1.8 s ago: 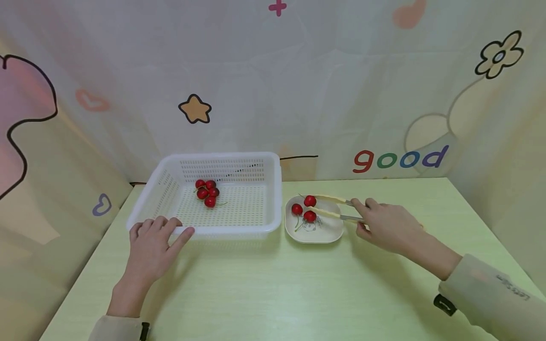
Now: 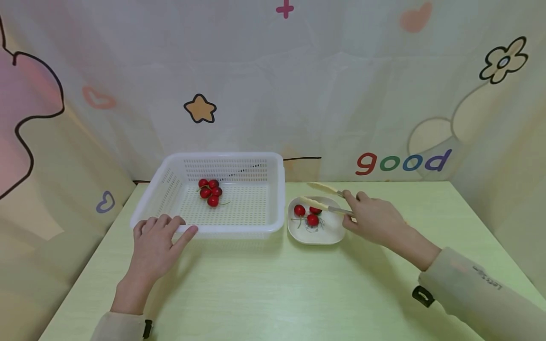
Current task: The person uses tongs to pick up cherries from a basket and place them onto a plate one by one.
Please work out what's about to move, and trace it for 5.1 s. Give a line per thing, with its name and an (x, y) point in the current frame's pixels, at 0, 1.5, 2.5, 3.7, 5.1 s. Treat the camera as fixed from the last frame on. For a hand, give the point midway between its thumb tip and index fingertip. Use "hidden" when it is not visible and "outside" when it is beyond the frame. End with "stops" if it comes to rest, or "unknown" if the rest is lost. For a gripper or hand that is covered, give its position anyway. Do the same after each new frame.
yellow-tipped metal tongs: (334, 201) (291, 180) (247, 190) (238, 200) (236, 201)
right hand: (343, 204) (303, 183) (260, 191) (253, 203) (253, 204)

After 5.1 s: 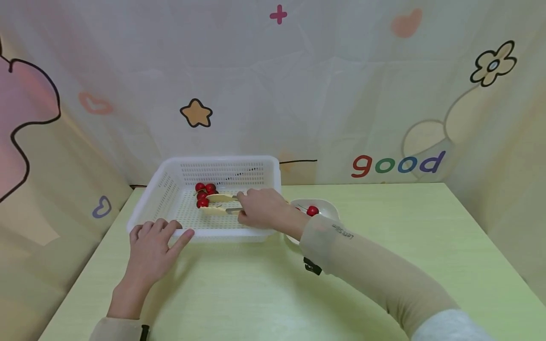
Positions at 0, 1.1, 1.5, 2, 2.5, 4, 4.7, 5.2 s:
yellow-tipped metal tongs: (233, 205) (254, 199) (268, 199) (289, 203) (307, 206) (330, 230) (332, 219) (325, 204)
red cherry: (203, 204) (219, 194) (230, 191) (250, 192) (267, 192) (296, 220) stops
right hand: (249, 207) (273, 201) (286, 202) (305, 207) (321, 209) (340, 229) (343, 219) (334, 207)

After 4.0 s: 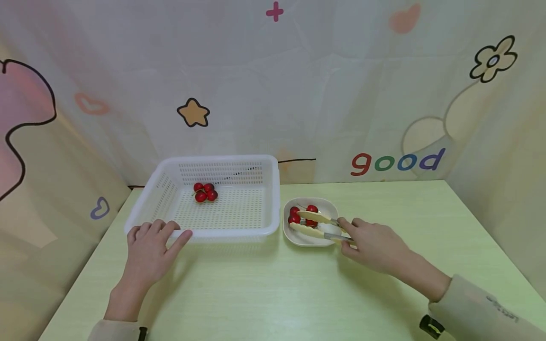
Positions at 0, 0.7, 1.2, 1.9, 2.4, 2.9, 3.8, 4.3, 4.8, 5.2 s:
yellow-tipped metal tongs: (329, 229) (331, 218) (324, 203) (291, 189) (267, 180) (247, 185) (235, 189) (231, 192) stops
right hand: (339, 228) (342, 217) (333, 206) (304, 191) (282, 183) (264, 186) (252, 198) (248, 201) stops

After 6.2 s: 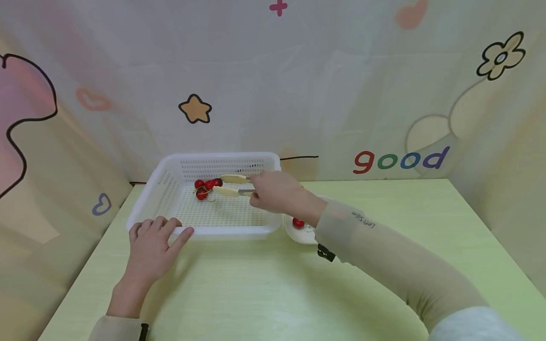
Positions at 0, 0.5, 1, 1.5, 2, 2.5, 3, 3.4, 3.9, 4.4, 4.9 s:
yellow-tipped metal tongs: (244, 186) (260, 180) (280, 182) (304, 187) (329, 194) (346, 209) (356, 215) (358, 216) (356, 215) (347, 210) (334, 196)
red cherry: (217, 183) (229, 175) (245, 175) (265, 176) (292, 180) (309, 194) (321, 202) (325, 205) (324, 213) stops
right hand: (262, 192) (277, 184) (296, 188) (316, 191) (340, 199) (355, 212) (366, 219) (369, 222) (367, 220) (356, 213) (343, 202)

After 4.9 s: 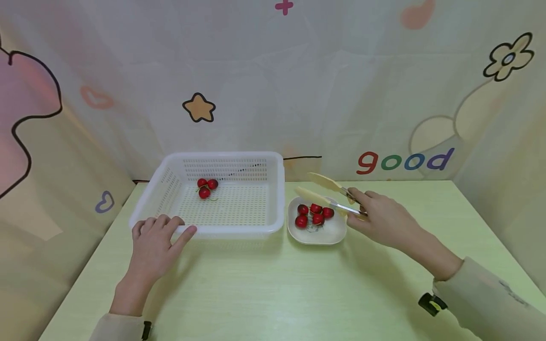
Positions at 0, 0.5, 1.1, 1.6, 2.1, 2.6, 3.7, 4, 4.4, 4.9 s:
yellow-tipped metal tongs: (337, 197) (319, 192) (294, 193) (277, 191) (258, 190) (238, 193) (227, 198) stops
right hand: (346, 203) (328, 195) (306, 195) (289, 193) (272, 191) (255, 196) (243, 204) (242, 203) (244, 202) (245, 200)

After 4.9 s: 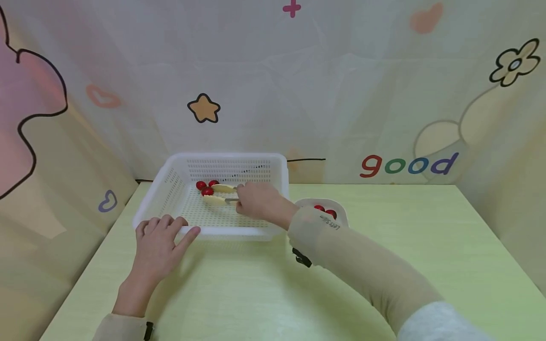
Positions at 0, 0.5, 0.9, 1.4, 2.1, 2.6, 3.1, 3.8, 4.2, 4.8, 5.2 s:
yellow-tipped metal tongs: (231, 195) (241, 192) (249, 192) (268, 190) (302, 194) (325, 204) (345, 220) (346, 237) (347, 238) (345, 235) (344, 227)
red cherry: (207, 192) (213, 189) (218, 187) (231, 182) (262, 178) (285, 187) (305, 200) (304, 225) (306, 230) (305, 236) (305, 236)
right hand: (249, 201) (259, 197) (267, 195) (284, 195) (316, 198) (338, 209) (355, 223) (354, 237) (354, 238) (353, 236) (354, 227)

